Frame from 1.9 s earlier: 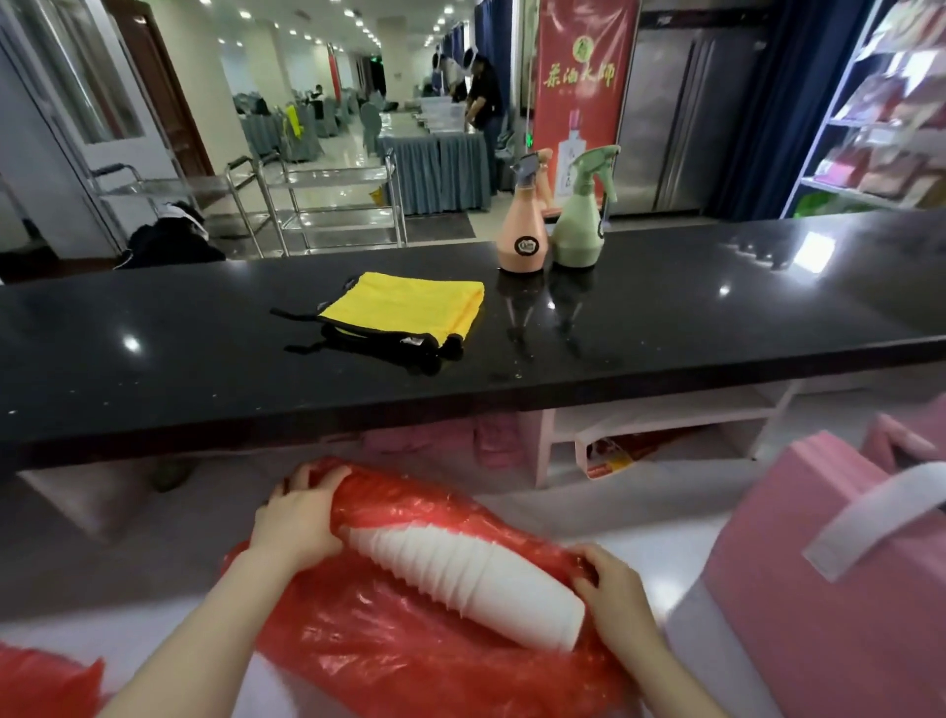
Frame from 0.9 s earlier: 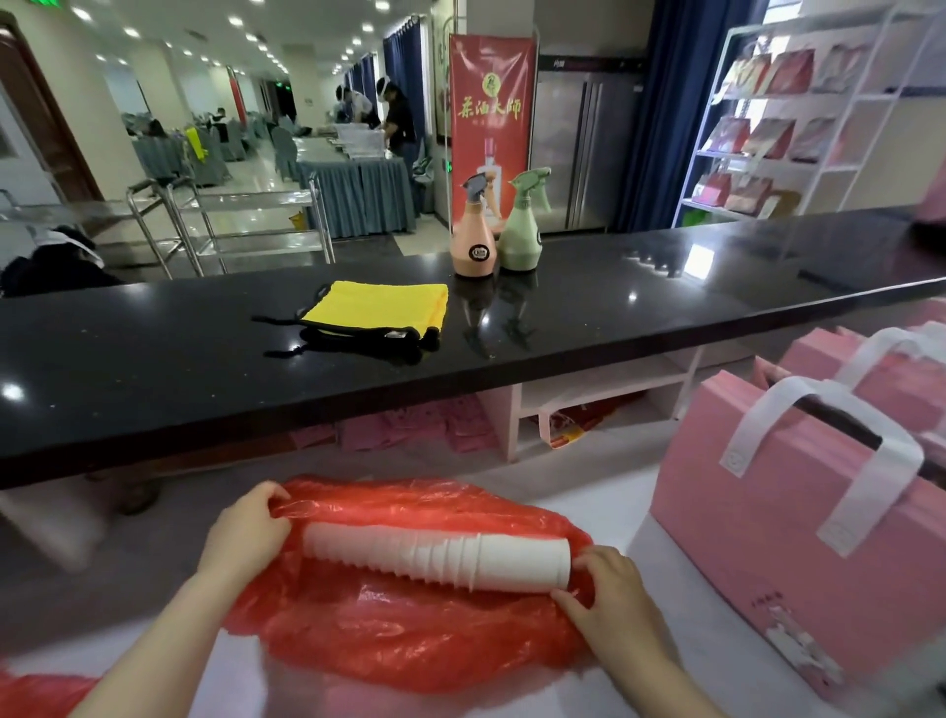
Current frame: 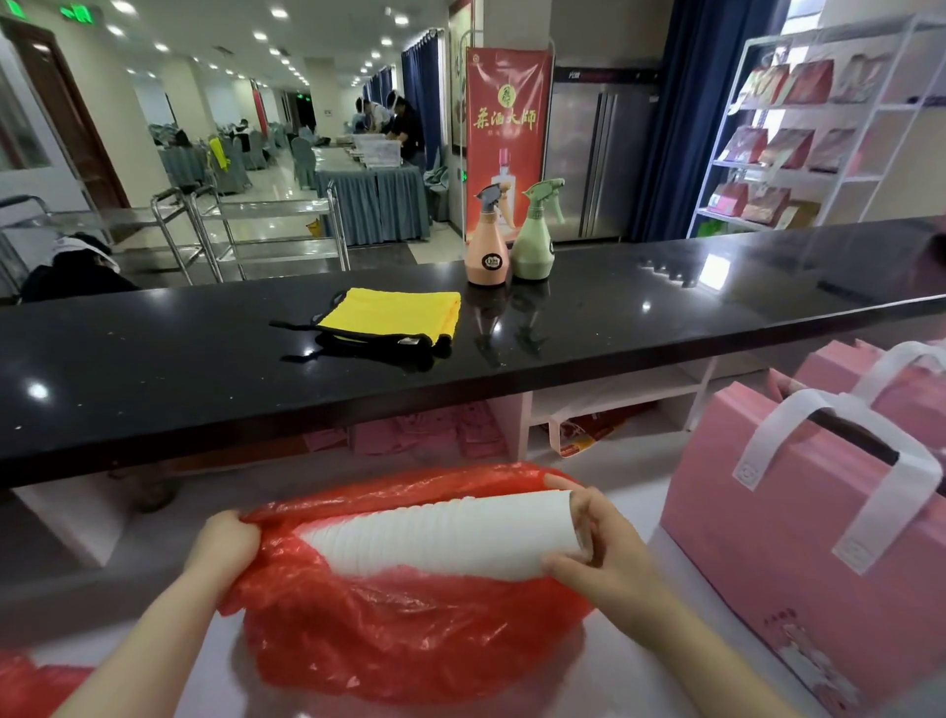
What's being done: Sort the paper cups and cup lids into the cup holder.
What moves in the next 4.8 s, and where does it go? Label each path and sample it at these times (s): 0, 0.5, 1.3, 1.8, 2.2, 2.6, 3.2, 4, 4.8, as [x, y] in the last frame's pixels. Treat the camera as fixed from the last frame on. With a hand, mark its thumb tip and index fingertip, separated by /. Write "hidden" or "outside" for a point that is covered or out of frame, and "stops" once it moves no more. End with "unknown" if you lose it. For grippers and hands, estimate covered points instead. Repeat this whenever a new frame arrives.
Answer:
red plastic bag: [414, 607] [434, 610] [412, 600] [441, 607] [441, 607] [441, 607] [441, 607] hidden hidden
stack of white paper cups: [451, 539] [491, 517] [487, 503] [463, 504] [344, 553] outside hidden hidden hidden
left hand: [249, 529]/[268, 535] [279, 513]/[303, 501] [288, 513]/[264, 476] [281, 523]/[271, 477] outside/[58, 666] unknown
right hand: [542, 564]/[568, 537] [573, 506]/[570, 479] [628, 486]/[608, 494] [585, 470]/[566, 467] [475, 484]/[451, 473] [368, 652]/[327, 626] unknown

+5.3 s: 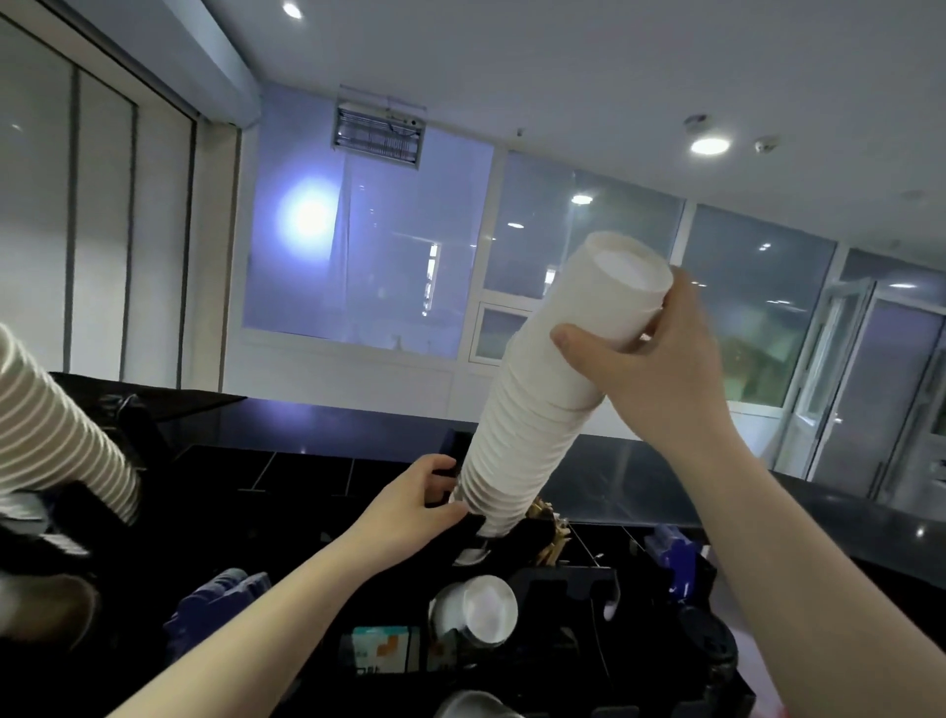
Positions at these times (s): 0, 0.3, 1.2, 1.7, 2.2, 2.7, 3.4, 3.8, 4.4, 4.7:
stack of white paper cups: [554, 385] [542, 419] [547, 416] [562, 408] [527, 459] [527, 459] [527, 459] [527, 459] [519, 456] [516, 458]
short stack of white paper cups: hidden hidden hidden hidden [746, 439] [598, 535] [543, 566] [498, 598] stops
left hand: [469, 506]/[458, 460] [479, 497]/[466, 440] [549, 518]/[509, 415] [542, 516]/[509, 418] [515, 549]/[488, 456] [571, 650]/[555, 519] [468, 625]/[474, 535] [460, 621]/[461, 537] [501, 554]/[473, 465] [501, 547]/[470, 459]
right hand: [564, 329]/[624, 262] [539, 413]/[592, 338] [502, 475]/[551, 406] [507, 459]/[575, 403] [638, 514]/[657, 450] [564, 634]/[576, 534] [535, 613]/[564, 525] [514, 614]/[519, 552] [492, 502]/[526, 434] [480, 513]/[513, 449]

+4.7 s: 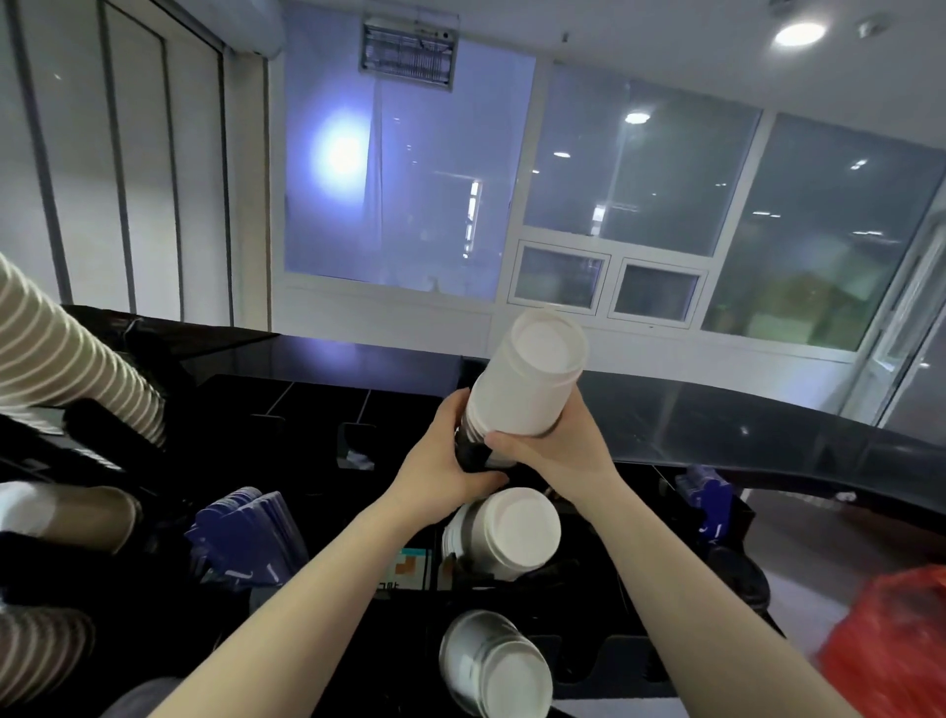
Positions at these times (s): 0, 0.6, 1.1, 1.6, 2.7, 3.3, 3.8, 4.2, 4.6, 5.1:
stack of white paper cups: [525, 385] [525, 382] hidden hidden [511, 420] [511, 420] [511, 420] [512, 410] [511, 408] [522, 398]
short stack of white paper cups: hidden hidden [558, 359] [622, 367] [593, 641] [516, 673] [520, 665] stops
left hand: [508, 477]/[480, 388] [505, 467]/[477, 394] [509, 470]/[481, 391] [551, 502]/[495, 364] [437, 635]/[469, 563] [432, 624]/[468, 570] [428, 558]/[452, 517] [478, 500]/[456, 409] [488, 497]/[467, 412] [498, 476]/[476, 395]
right hand: [484, 441]/[526, 378] [488, 430]/[536, 376] [510, 415]/[551, 354] [558, 459]/[569, 388] [589, 693]/[653, 573] outside/[524, 608] [582, 548]/[586, 534] [502, 446]/[534, 391] [488, 451]/[521, 386] [499, 429]/[533, 377]

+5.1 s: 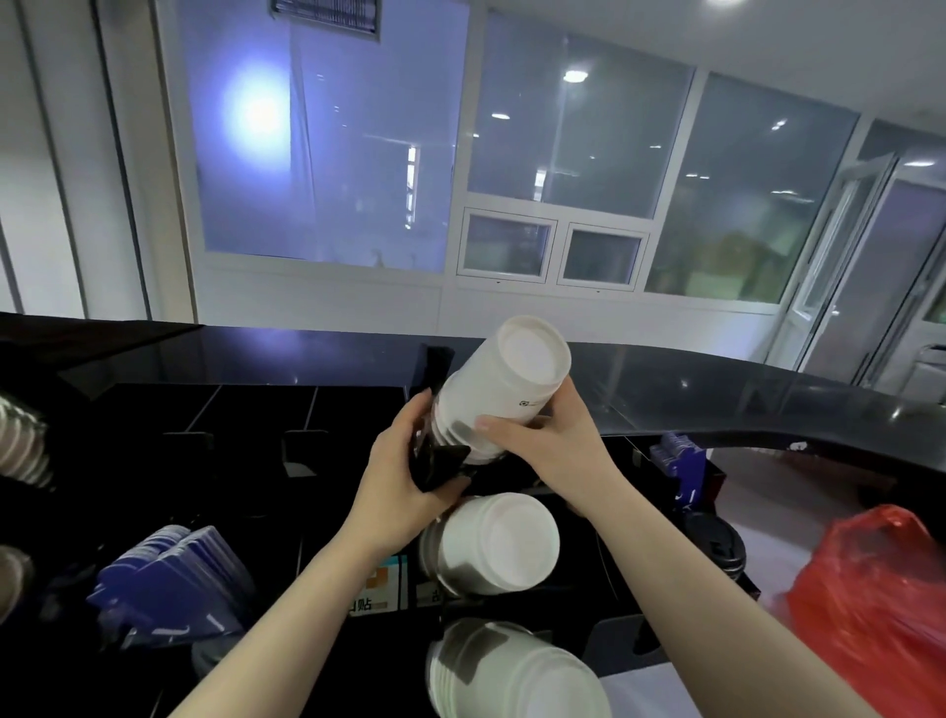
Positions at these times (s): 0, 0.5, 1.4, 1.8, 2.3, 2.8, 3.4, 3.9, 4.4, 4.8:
stack of white paper cups: [500, 388] [469, 437] [496, 406] stops
few nested white paper cups: hidden [511, 365] [604, 412] [540, 603] outside outside outside outside stops
left hand: [476, 476]/[444, 386] [472, 475]/[452, 400] [442, 523]/[422, 437] outside/[430, 632] outside outside outside outside/[406, 665] [368, 552]/[385, 508] [354, 516]/[370, 474]
right hand: [476, 426]/[508, 361] [483, 408]/[511, 351] [582, 478]/[616, 409] outside/[545, 701] outside outside outside outside [553, 450]/[581, 426] [484, 414]/[508, 346]

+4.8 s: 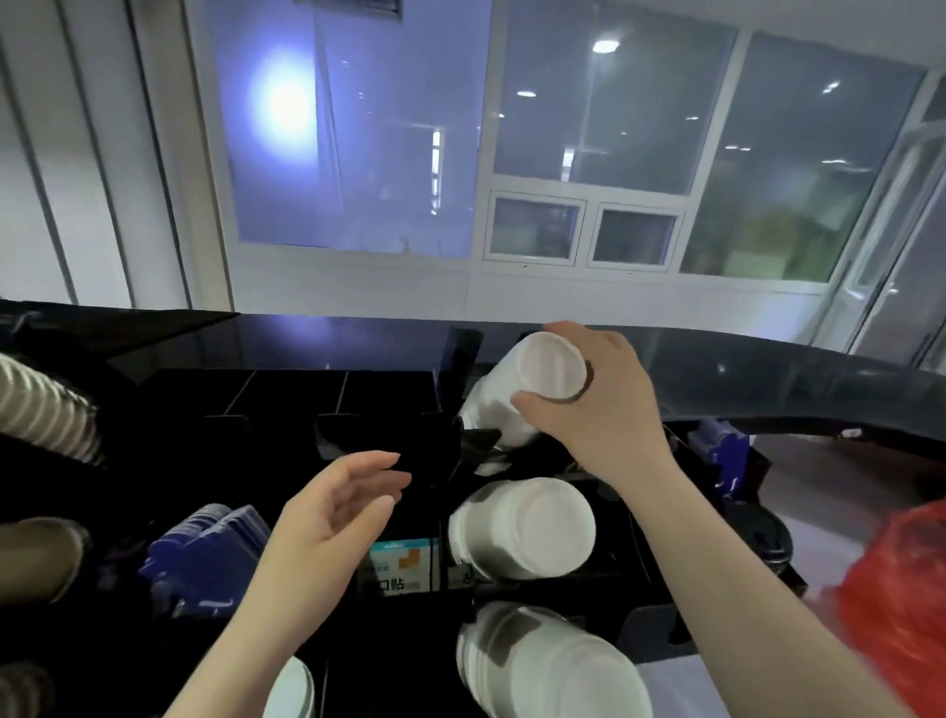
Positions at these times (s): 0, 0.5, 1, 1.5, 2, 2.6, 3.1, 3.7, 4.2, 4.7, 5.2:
stack of white paper cups: [523, 388] [498, 391] [498, 398] [514, 397] stops
white paper cup: hidden hidden hidden hidden hidden hidden hidden hidden hidden [543, 509] [585, 522]
left hand: [386, 499]/[401, 457] [381, 521]/[396, 477] [364, 552]/[380, 506] [373, 549]/[389, 506] [393, 551]/[410, 505] [439, 542]/[470, 514] [459, 554]/[484, 481] [466, 555]/[497, 499] [477, 559]/[498, 497] [467, 558]/[503, 490] [459, 548]/[488, 486]
right hand: [516, 397]/[540, 327] [485, 412]/[510, 324] [498, 408]/[519, 351] [510, 409]/[533, 348] [508, 441]/[536, 357] [513, 588]/[525, 463] [535, 568]/[546, 460] [527, 565]/[554, 472] [512, 572]/[551, 465] [517, 544]/[566, 448] [572, 564]/[634, 441]

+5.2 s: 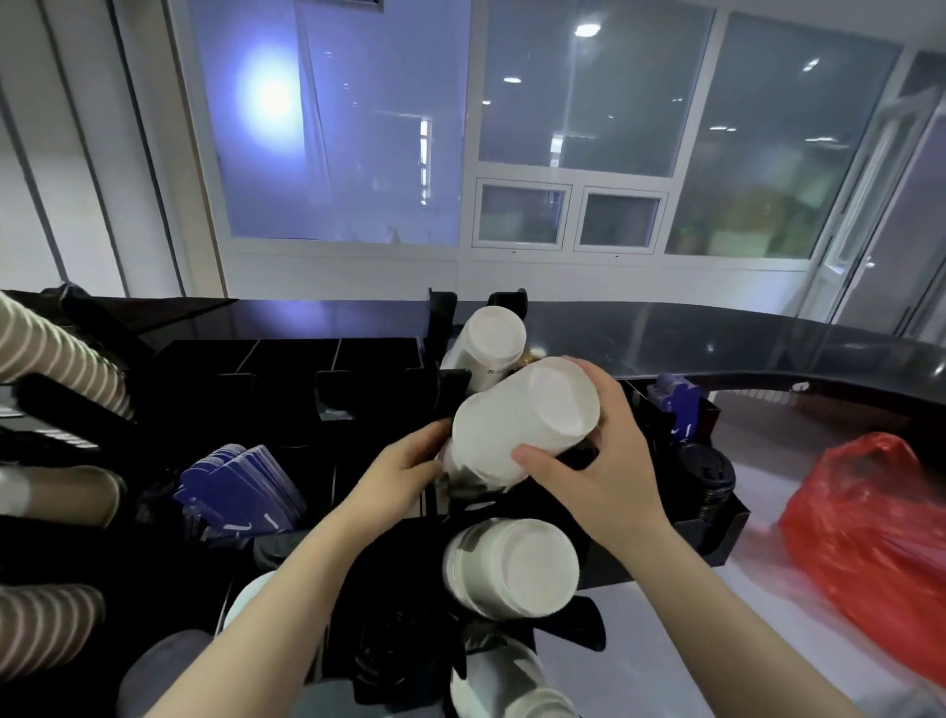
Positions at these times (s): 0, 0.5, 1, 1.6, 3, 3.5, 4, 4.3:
white paper cup: [525, 420] [591, 509] outside outside outside outside outside hidden
white paper cup: hidden hidden hidden hidden hidden [520, 567] outside outside
left hand: [441, 476]/[463, 425] [429, 538]/[446, 461] [423, 674]/[441, 594] outside/[418, 698] [439, 582]/[468, 523] [464, 586]/[486, 546] [462, 619]/[477, 531] [469, 631]/[484, 550]
right hand: [516, 454]/[563, 360] [587, 579]/[680, 445] outside/[641, 677] outside/[545, 667] [500, 603]/[549, 512] [511, 597]/[564, 514] outside/[809, 656] outside

